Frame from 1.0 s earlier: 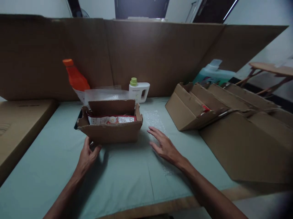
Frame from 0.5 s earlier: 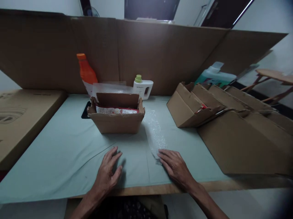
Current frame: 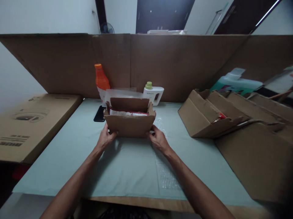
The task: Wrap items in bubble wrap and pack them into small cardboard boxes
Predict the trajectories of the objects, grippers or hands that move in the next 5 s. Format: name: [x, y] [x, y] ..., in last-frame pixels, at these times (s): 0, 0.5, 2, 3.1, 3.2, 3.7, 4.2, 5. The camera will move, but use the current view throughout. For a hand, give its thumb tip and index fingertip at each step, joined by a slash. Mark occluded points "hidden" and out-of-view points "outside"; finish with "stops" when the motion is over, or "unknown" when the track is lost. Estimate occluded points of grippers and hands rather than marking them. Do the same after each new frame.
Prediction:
clear bubble wrap strip: [163, 158] [163, 158] [124, 178] [131, 166] [131, 165] [127, 168] [124, 171] [126, 182]
left hand: [117, 129]/[114, 120] [113, 135]/[104, 123] [110, 197]/[120, 187] [124, 177]/[126, 160] [124, 177]/[125, 161] [122, 179]/[125, 166] [122, 177]/[124, 164] [127, 183]/[123, 158]
right hand: [147, 132]/[145, 124] [163, 155]/[159, 146] [156, 171]/[146, 162] [145, 192]/[141, 182] [143, 192]/[137, 185] [142, 184]/[139, 176] [139, 183]/[136, 173] [137, 185]/[134, 167]

